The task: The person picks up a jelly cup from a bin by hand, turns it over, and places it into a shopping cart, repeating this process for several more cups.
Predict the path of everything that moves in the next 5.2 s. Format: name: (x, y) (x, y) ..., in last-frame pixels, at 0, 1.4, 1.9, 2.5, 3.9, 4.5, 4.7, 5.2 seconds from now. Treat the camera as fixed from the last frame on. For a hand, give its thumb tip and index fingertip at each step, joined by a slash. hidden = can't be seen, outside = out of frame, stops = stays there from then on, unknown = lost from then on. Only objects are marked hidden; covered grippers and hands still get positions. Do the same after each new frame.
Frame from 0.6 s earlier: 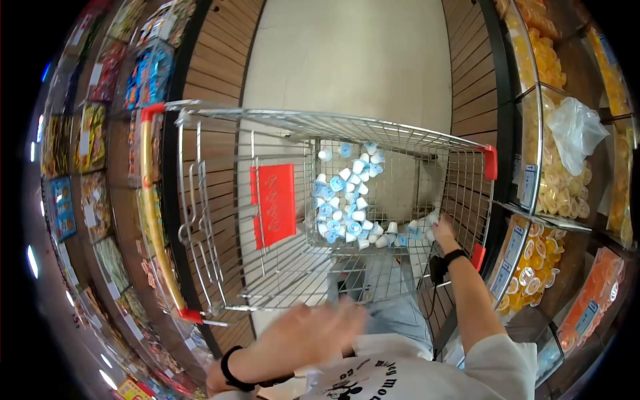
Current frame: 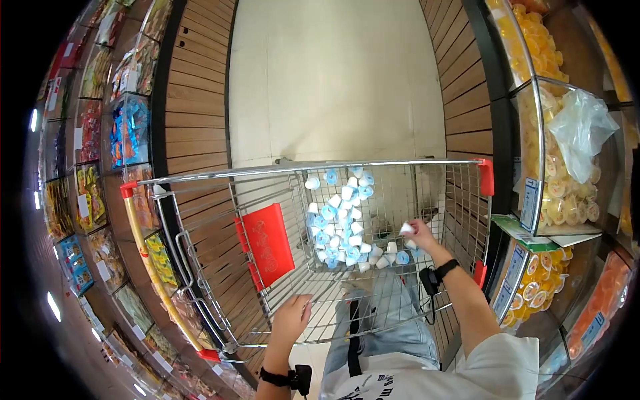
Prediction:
white jelly cup with blue lid: (407, 229) outside outside (490, 386) hidden hidden hidden hidden
white jelly cup with blue lid: hidden hidden hidden hidden hidden (272, 364) outside outside
left hand: (310, 307)/(310, 299) outside outside (256, 386)/(264, 382) (301, 325)/(301, 321) (281, 346)/(285, 343) outside outside
right hand: (403, 235)/(407, 225) outside outside (493, 388)/(487, 382) (403, 252)/(407, 254) (283, 369)/(294, 372) outside outside

